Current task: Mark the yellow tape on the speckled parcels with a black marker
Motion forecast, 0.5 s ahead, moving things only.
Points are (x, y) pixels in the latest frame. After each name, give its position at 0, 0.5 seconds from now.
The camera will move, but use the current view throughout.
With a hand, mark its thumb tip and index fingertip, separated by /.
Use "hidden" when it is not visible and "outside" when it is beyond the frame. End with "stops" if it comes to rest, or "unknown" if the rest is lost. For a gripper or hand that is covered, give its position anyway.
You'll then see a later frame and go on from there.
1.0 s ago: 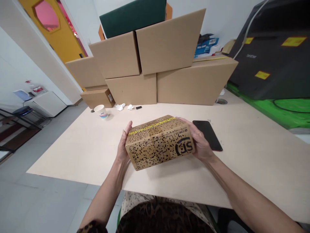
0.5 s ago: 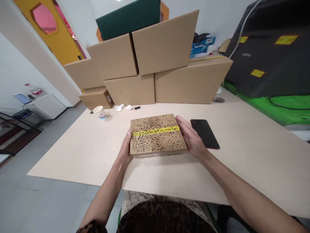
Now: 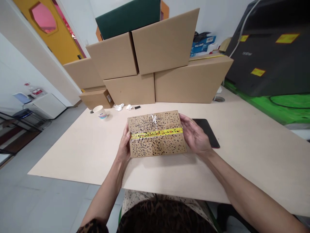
right hand: (188, 121)/(179, 115) (193, 116)/(191, 115)

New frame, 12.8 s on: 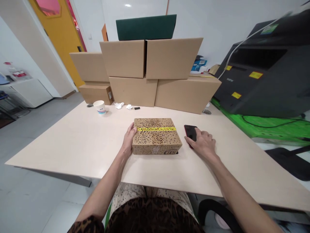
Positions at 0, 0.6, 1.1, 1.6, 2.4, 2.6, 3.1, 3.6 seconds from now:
black smartphone with red edge: (192, 134) (193, 135) (194, 140) (180, 148) (175, 146) (177, 147) (203, 140) (201, 140)
left hand: (137, 127)/(135, 122) (134, 125)/(131, 122) (172, 168)/(170, 149) (177, 165)/(171, 148) (170, 160)/(166, 144) (172, 161)/(168, 145) (169, 170)/(168, 159) (160, 171)/(161, 163)
right hand: (187, 136)/(194, 130) (187, 135)/(197, 131) (199, 142)/(198, 134) (183, 149)/(181, 139) (179, 148)/(177, 136) (180, 151)/(181, 139) (205, 138)/(212, 137) (203, 139)/(208, 138)

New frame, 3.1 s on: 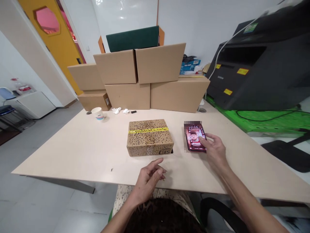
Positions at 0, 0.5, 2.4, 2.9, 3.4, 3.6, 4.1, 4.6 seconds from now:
speckled cardboard parcel with yellow tape: (150, 137) (150, 137) (150, 137) (150, 137) (150, 137) (150, 137) (145, 120) (141, 119)
black smartphone with red edge: (196, 138) (197, 139) (183, 132) (186, 132) stops
left hand: (162, 169)/(163, 159) (154, 170)/(157, 163) (125, 144)/(123, 139) unknown
right hand: (197, 136)/(206, 135) (199, 137)/(204, 137) (181, 139)/(180, 134) (169, 135)/(168, 133) (173, 134)/(173, 133) (171, 132)/(172, 134) (171, 114)/(161, 114) (163, 123)/(163, 124)

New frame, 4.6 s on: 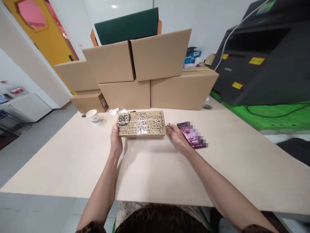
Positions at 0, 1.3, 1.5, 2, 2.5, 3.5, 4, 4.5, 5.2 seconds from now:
speckled cardboard parcel with yellow tape: (141, 124) (146, 129) (147, 125) (147, 131) (147, 134) (157, 134) (159, 133) (151, 135) (147, 138)
left hand: (116, 125)/(120, 123) (119, 128)/(124, 125) (117, 129)/(124, 123) (119, 129)/(122, 123) (124, 128)/(128, 124) (126, 131)/(131, 127) (129, 133)/(127, 124) (126, 131)/(129, 127) (113, 128)/(120, 125)
right hand: (166, 125)/(166, 125) (179, 122)/(171, 122) (181, 121)/(172, 120) (179, 122)/(168, 123) (173, 124)/(168, 123) (182, 120)/(175, 120) (182, 122)/(177, 119) (170, 127)/(166, 125) (165, 132)/(166, 125)

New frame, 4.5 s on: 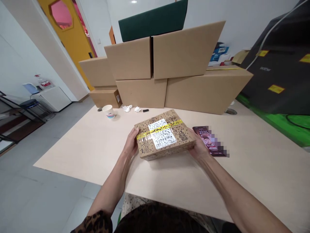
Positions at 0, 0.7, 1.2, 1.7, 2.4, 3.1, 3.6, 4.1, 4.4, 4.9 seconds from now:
speckled cardboard parcel with yellow tape: (164, 135) (160, 137) (162, 141) (160, 138) (160, 127) (166, 127) (175, 126) (176, 127) (175, 122) (171, 138)
left hand: (140, 127)/(143, 124) (127, 123)/(134, 121) (135, 133)/(136, 136) (126, 123)/(140, 123) (137, 126)/(138, 122) (150, 136)/(154, 127) (151, 134)/(149, 126) (151, 134)/(154, 130) (149, 133)/(150, 124) (145, 131)/(149, 126)
right hand: (186, 129)/(181, 126) (180, 134)/(182, 126) (179, 133)/(177, 131) (188, 129)/(182, 124) (181, 130)/(176, 127) (182, 129)/(173, 128) (189, 129)/(184, 125) (196, 126)/(187, 122) (201, 122)/(190, 121) (196, 123)/(187, 126)

